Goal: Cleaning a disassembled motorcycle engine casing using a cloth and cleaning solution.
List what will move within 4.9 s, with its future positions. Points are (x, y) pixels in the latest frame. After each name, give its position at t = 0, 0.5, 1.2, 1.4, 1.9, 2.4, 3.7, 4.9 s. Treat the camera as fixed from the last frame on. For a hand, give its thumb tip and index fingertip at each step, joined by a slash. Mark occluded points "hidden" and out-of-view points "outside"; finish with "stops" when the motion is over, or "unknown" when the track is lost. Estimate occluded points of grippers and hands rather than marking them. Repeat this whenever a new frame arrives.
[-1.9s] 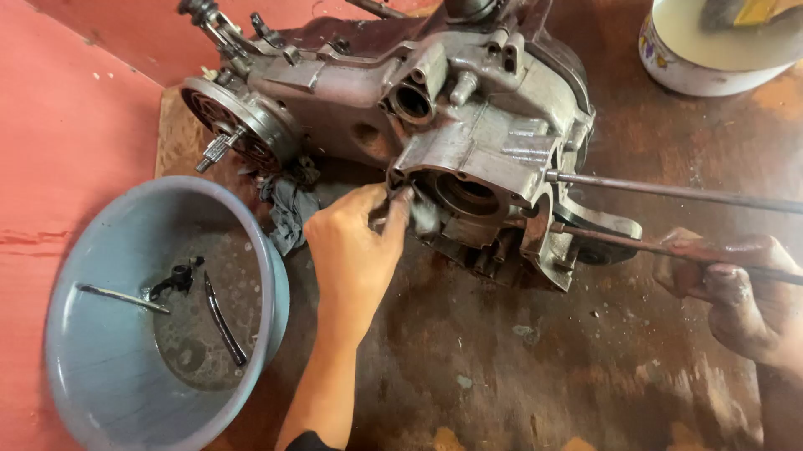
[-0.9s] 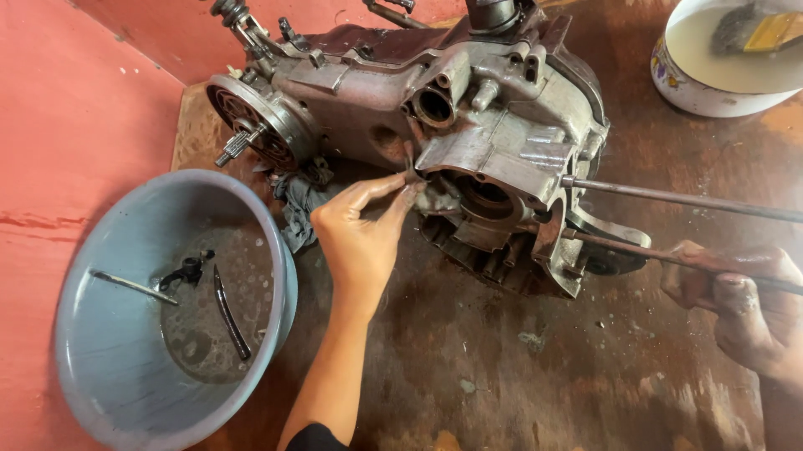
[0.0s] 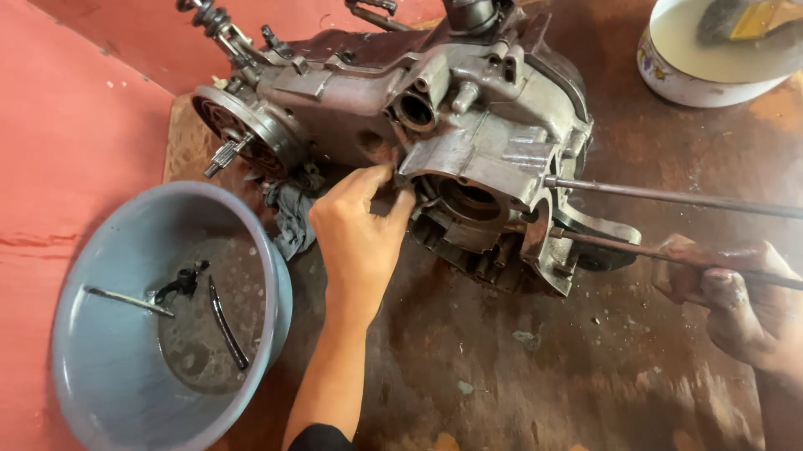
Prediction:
small folded grey cloth: (404, 193) (409, 192) (409, 199) (413, 195) (413, 195) (372, 188) (437, 179) (418, 186)
left hand: (405, 188)/(387, 168) (408, 185)/(392, 171) (403, 208)/(393, 194) (411, 198)/(396, 187) (415, 193)/(404, 182) (384, 190)/(375, 167) (449, 196)/(450, 179) (404, 215)/(409, 195)
right hand: (720, 279)/(671, 253) (718, 274)/(670, 249) (726, 282)/(678, 260) (729, 279)/(685, 262) (727, 277)/(678, 246) (712, 282)/(673, 285) (721, 268)/(695, 250) (718, 261)/(681, 247)

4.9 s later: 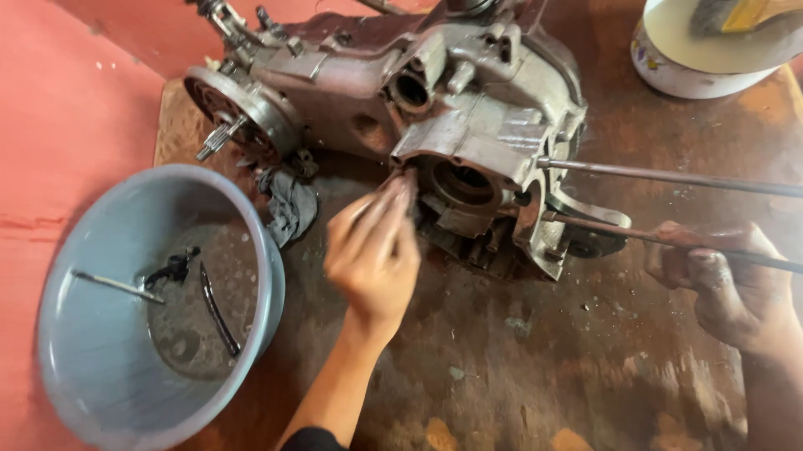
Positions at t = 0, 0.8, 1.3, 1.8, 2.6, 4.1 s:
left hand: (395, 210)/(400, 190) (394, 175)/(384, 159) (398, 193)/(384, 164) (390, 187)/(376, 174) (398, 174)/(386, 160) (393, 195)/(386, 185)
right hand: (703, 256)/(668, 244) (704, 258)/(670, 270) (705, 261)/(664, 240) (700, 259)/(664, 243) (706, 265)/(674, 281) (699, 267)/(666, 245)

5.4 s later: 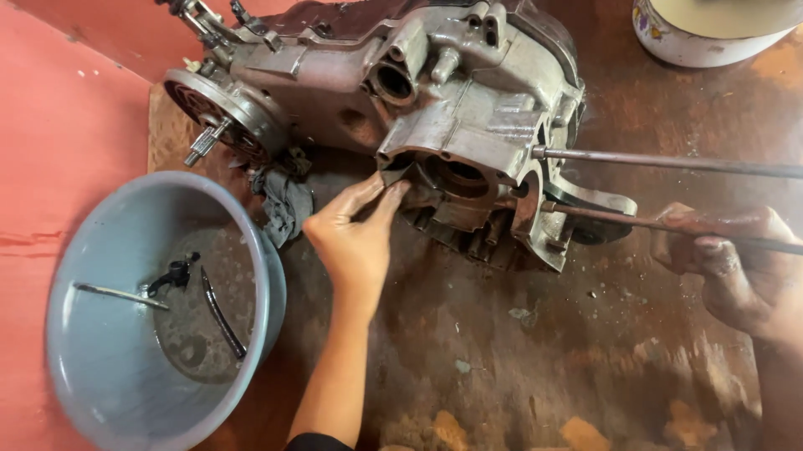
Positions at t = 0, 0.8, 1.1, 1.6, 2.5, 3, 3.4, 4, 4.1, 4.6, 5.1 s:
small folded grey cloth: (399, 180) (391, 172) (388, 170) (411, 149) (385, 176) (396, 175) (395, 176) (394, 187) (391, 184) (400, 184) (401, 182)
left hand: (396, 186)/(377, 172) (388, 171)/(375, 150) (387, 173)/(373, 146) (373, 167)/(372, 122) (370, 186)/(358, 156) (397, 174)/(388, 151) (393, 183)/(381, 163) (389, 201)/(383, 183) (393, 188)/(383, 168) (401, 194)/(392, 174) (406, 186)/(394, 167)
right hand: (709, 248)/(660, 228) (707, 244)/(664, 230) (715, 255)/(680, 230) (700, 254)/(684, 236) (709, 257)/(688, 236) (728, 248)/(687, 223) (716, 256)/(672, 224) (738, 244)/(685, 262) (734, 249)/(681, 232) (726, 255)/(698, 280) (723, 247)/(695, 265)

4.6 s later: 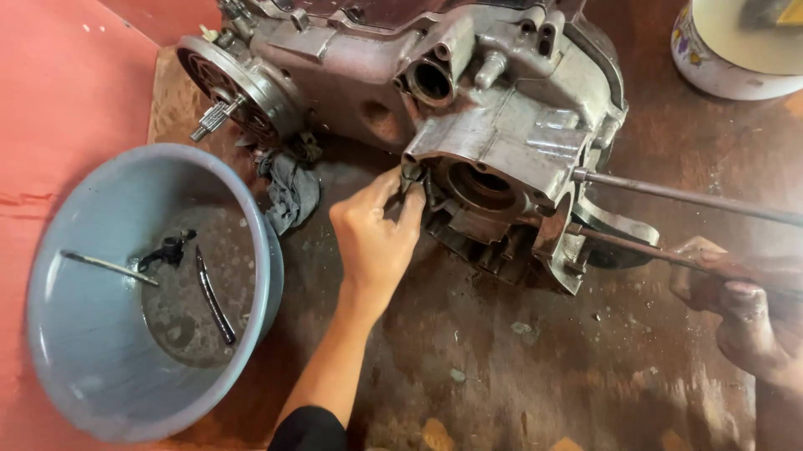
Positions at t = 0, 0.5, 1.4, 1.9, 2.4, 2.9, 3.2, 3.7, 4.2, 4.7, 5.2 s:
small folded grey cloth: (415, 179) (418, 177) (404, 165) (428, 171) (407, 165) (410, 165) (410, 166) (406, 162) (414, 170) (405, 158) (402, 159)
left hand: (415, 190)/(407, 168) (423, 182)/(412, 161) (395, 158)/(381, 124) (418, 171)/(404, 138) (411, 159)/(399, 138) (414, 162)/(402, 149) (414, 167)/(401, 149) (413, 161)/(403, 140) (416, 170)/(401, 150) (393, 156)/(396, 130) (393, 165)/(390, 142)
right hand: (745, 286)/(712, 307) (749, 278)/(711, 292) (753, 276)/(707, 253) (758, 282)/(723, 255) (738, 276)/(701, 288) (747, 282)/(694, 279) (745, 284)/(700, 251) (738, 272)/(691, 276) (749, 279)/(705, 245) (759, 281)/(723, 242) (757, 280)/(706, 245)

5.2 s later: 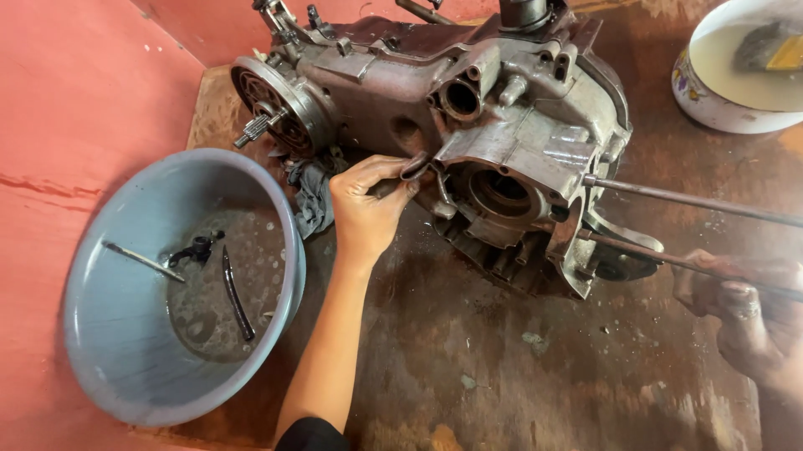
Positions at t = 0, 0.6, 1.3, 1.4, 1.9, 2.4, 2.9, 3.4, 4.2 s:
small folded grey cloth: (423, 178) (425, 185) (422, 176) (416, 172) (433, 180) (430, 181) (432, 179) (433, 190) (431, 193)
left hand: (415, 183)/(414, 162) (423, 191)/(402, 169) (410, 183)/(400, 168) (406, 175)/(395, 160) (433, 190)/(412, 156) (433, 181)/(425, 159) (434, 182)/(428, 157) (436, 197)/(429, 174) (423, 206)/(419, 192)
right hand: (738, 294)/(695, 267) (730, 297)/(710, 267) (720, 297)/(688, 302) (719, 294)/(686, 300) (725, 294)/(690, 296) (724, 305)/(692, 312) (741, 304)/(703, 319) (736, 293)/(689, 304) (731, 306)/(707, 319)

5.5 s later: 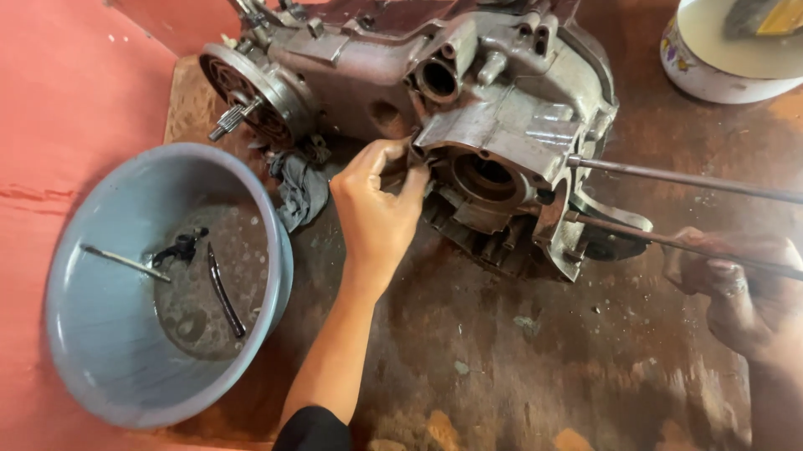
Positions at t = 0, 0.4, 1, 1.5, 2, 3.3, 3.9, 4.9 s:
small folded grey cloth: (417, 160) (420, 164) (424, 173) (416, 172) (428, 198) (411, 175) (424, 172) (413, 165)
left hand: (419, 161)/(409, 147) (425, 162)/(414, 151) (426, 181)/(416, 164) (417, 180)/(404, 165) (422, 215)/(412, 191) (409, 186)/(401, 160) (417, 186)/(404, 153) (430, 169)/(403, 162)
right hand: (723, 265)/(682, 271) (727, 276)/(701, 243) (717, 271)/(690, 246) (722, 272)/(694, 239) (717, 265)/(686, 274) (719, 271)/(704, 239) (720, 272)/(693, 236) (710, 263)/(700, 240)

